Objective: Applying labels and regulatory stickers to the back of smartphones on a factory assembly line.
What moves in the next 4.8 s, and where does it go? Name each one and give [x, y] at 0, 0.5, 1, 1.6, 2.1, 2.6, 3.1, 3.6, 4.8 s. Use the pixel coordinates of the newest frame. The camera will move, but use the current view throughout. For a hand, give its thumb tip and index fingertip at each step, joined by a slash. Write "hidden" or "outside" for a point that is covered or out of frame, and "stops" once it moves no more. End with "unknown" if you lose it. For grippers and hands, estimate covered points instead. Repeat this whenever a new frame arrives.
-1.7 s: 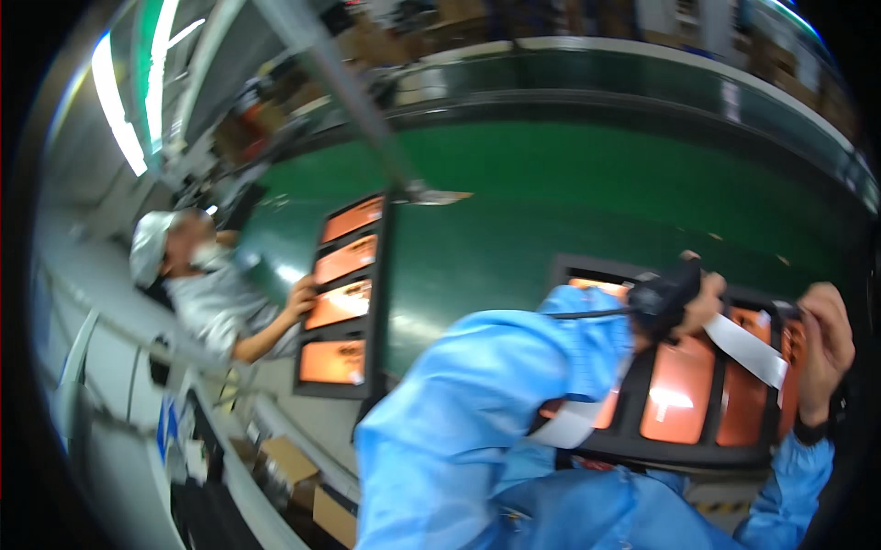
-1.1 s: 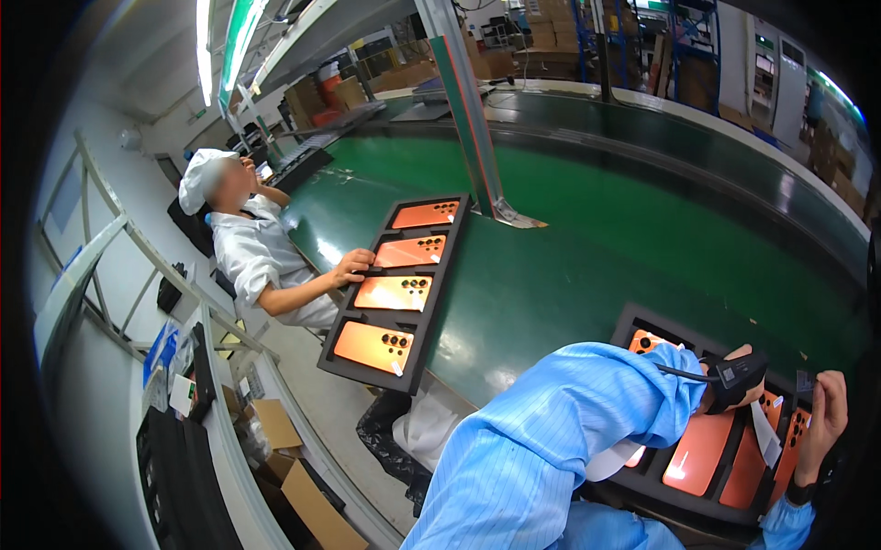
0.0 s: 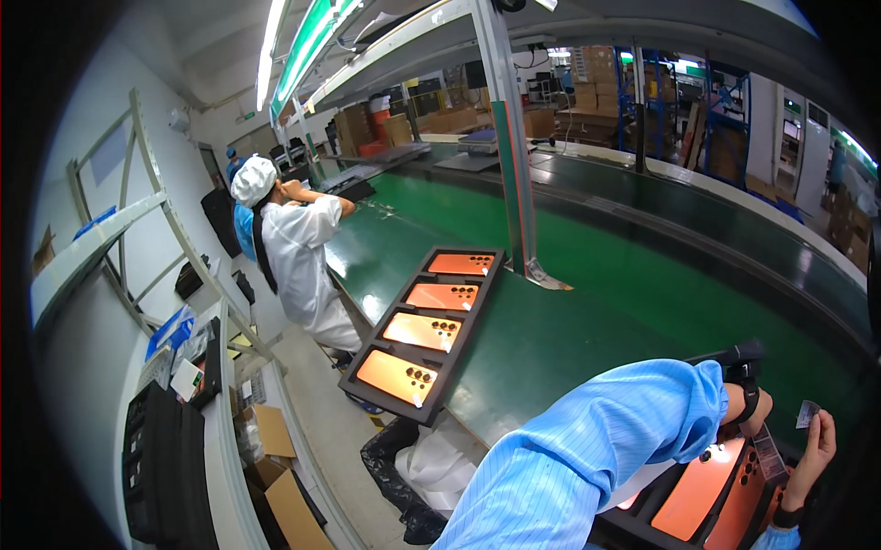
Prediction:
long white label backing strip: [765, 451] [744, 502] outside outside outside outside outside [611, 526] [750, 513]
small printed regulatory sticker: [807, 414] [808, 422] [686, 493] [682, 495] [678, 497] [677, 499] [679, 500] [687, 499] hidden
clear protective film with pull tab: [698, 488] [689, 507] outside outside outside outside outside [656, 545] [685, 510]
left hand: [739, 433]/[738, 427] [727, 464]/[726, 461] outside outside unknown
right hand: [818, 419]/[816, 413] [816, 427]/[815, 420] [698, 486]/[699, 484] unknown

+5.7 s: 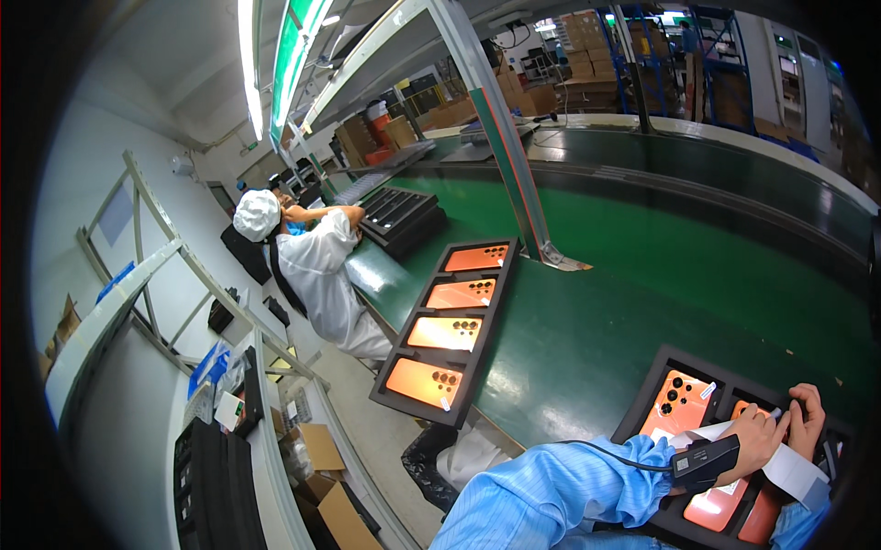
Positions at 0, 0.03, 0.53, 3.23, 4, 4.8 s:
long white label backing strip: [790, 472] [790, 472] [700, 433] [820, 464] [823, 474] [683, 537]
small printed regulatory sticker: hidden hidden hidden hidden [839, 441] [762, 497]
clear protective film with pull tab: [723, 488] [723, 488] hidden hidden hidden [688, 460]
clear protective film with pull tab: [790, 459] [790, 459] [790, 459] [770, 495] [766, 502] outside
left hand: [761, 445]/[780, 407] [761, 445]/[780, 408] [757, 389]/[775, 375] [807, 425]/[807, 419] [819, 437]/[811, 440] outside
right hand: [794, 407]/[793, 398] [794, 408]/[793, 399] [809, 389]/[813, 371] unknown

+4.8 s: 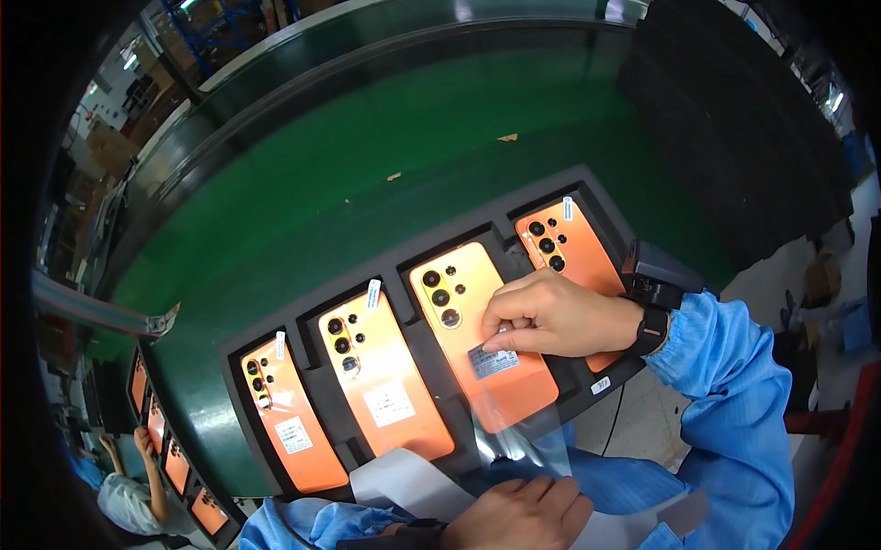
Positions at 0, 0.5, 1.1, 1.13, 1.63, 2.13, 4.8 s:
long white label backing strip: [427, 488] [431, 483] [430, 482] [430, 482] [429, 481] [419, 470] [206, 510]
clear protective film with pull tab: [523, 436] [523, 436] [523, 434] [523, 434] [525, 434] [522, 426] [489, 338]
left hand: [561, 525]/[559, 512] [566, 541]/[569, 519] [567, 538]/[568, 518] [567, 538]/[568, 517] [568, 538]/[570, 515] [581, 525]/[577, 510] [224, 523]/[239, 525]
right hand: [491, 348]/[502, 338] [492, 347]/[501, 339] [492, 347]/[501, 340] [492, 347]/[501, 340] [493, 350]/[503, 340] [501, 370]/[455, 309] unknown

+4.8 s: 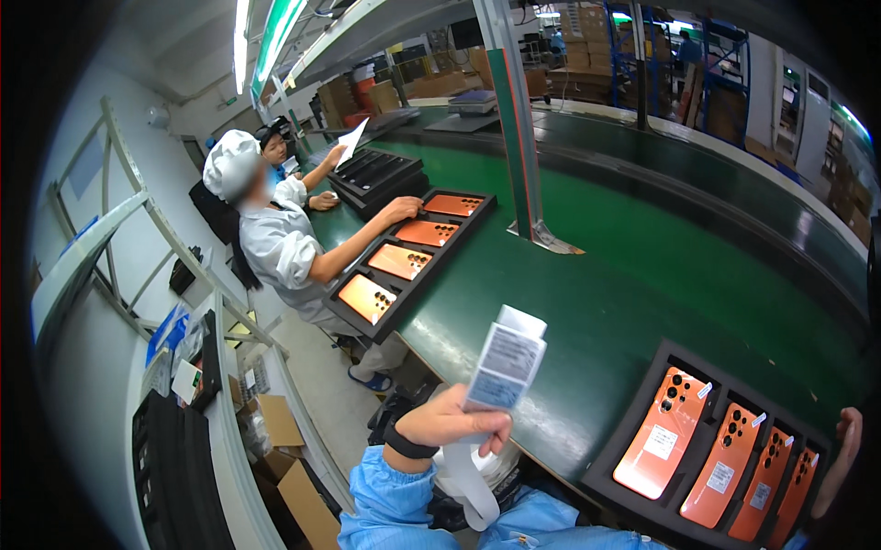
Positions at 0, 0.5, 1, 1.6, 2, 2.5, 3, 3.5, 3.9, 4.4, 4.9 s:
long white label backing strip: [493, 392] [658, 497] [657, 501] [431, 267] [420, 270] [465, 365] [521, 455] [671, 456] [677, 516] [690, 495] [714, 494]
black foam tray of orange phones: [413, 254] [413, 254] [413, 254] [407, 248] [411, 248] [430, 323] [526, 357] [542, 342] stops
left hand: [502, 420]/[502, 434] [627, 498]/[624, 491] [626, 499]/[620, 492] [425, 284]/[422, 282] [418, 286]/[414, 289] [461, 394]/[456, 393] [505, 461]/[509, 452] [678, 495]/[691, 493] [687, 507]/[708, 498] [703, 463]/[724, 462] [731, 468]/[738, 462]

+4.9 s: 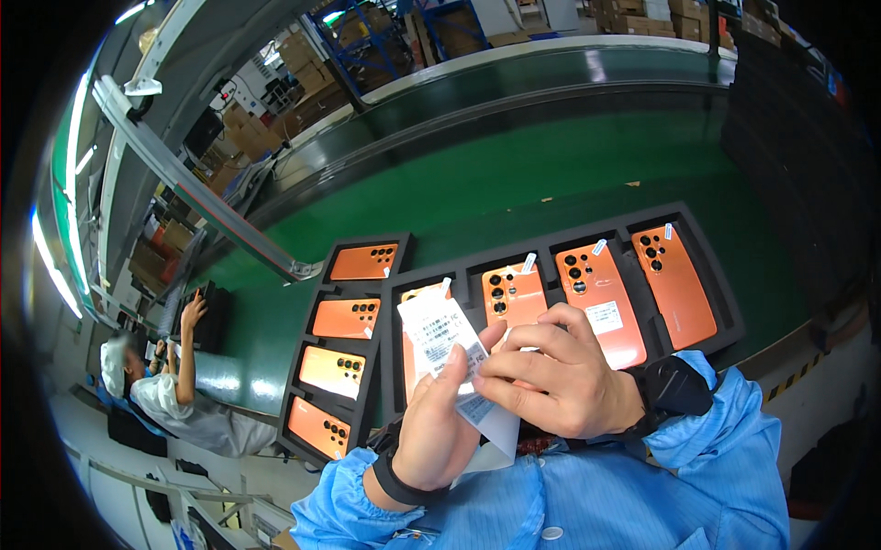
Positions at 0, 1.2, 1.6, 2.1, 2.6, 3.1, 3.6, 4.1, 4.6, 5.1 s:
long white label backing strip: [465, 374] [691, 261] [686, 253] [601, 358] [600, 378] [597, 377] [596, 379] [596, 385] [621, 304] [290, 309]
small printed regulatory sticker: hidden [748, 196] [728, 192] [690, 270] [679, 295] [680, 295] [680, 296] [679, 299] hidden hidden
clear protective film with pull tab: [674, 285] [677, 309] [672, 308] [672, 376] [676, 389] [674, 389] [674, 390] [674, 393] [669, 270] [674, 271]
left hand: [451, 344]/[497, 324] [660, 246]/[667, 239] [660, 239]/[659, 235] [686, 408]/[684, 396] [699, 452]/[703, 438] [698, 451]/[702, 437] [697, 452]/[699, 439] [694, 455]/[697, 440] [740, 329]/[744, 311] [290, 178]/[336, 229]
right hand: [510, 395]/[496, 378] [756, 211]/[761, 202] [736, 210]/[739, 201] [690, 273]/[690, 267] [673, 289]/[679, 293] [672, 290]/[680, 292] [674, 290]/[680, 293] [672, 300]/[676, 293] [703, 256]/[701, 232] [687, 285]/[676, 259]

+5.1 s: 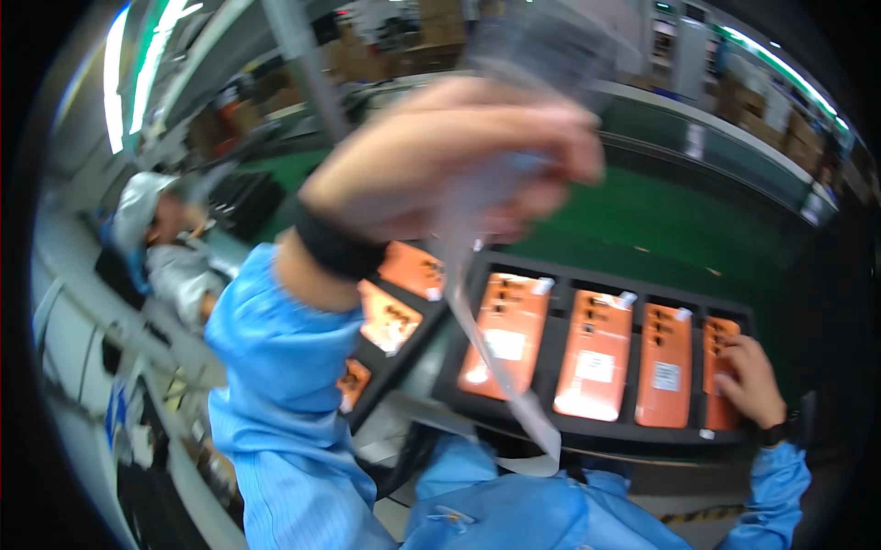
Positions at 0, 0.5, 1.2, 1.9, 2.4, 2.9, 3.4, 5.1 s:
long white label backing strip: [461, 247] [192, 468] [197, 466] [277, 422] [254, 370] [221, 421] [279, 435] [339, 359]
black foam tray of orange phones: [392, 302] [392, 302] [392, 302] [392, 302] [380, 305] [337, 318] [374, 317] [597, 338]
left hand: [567, 117]/[560, 193] [104, 432]/[116, 438] [73, 382]/[81, 380] [267, 352]/[269, 360] [278, 365]/[272, 367] [234, 406]/[254, 398] [287, 444]/[314, 419] [372, 375]/[358, 355]
right hand: [722, 376]/[723, 350] [582, 253]/[565, 225] [402, 404]/[377, 401] [432, 385]/[444, 375] [423, 428]/[420, 414] [408, 496]/[401, 469] [374, 406]/[378, 381] [781, 299]/[763, 269]

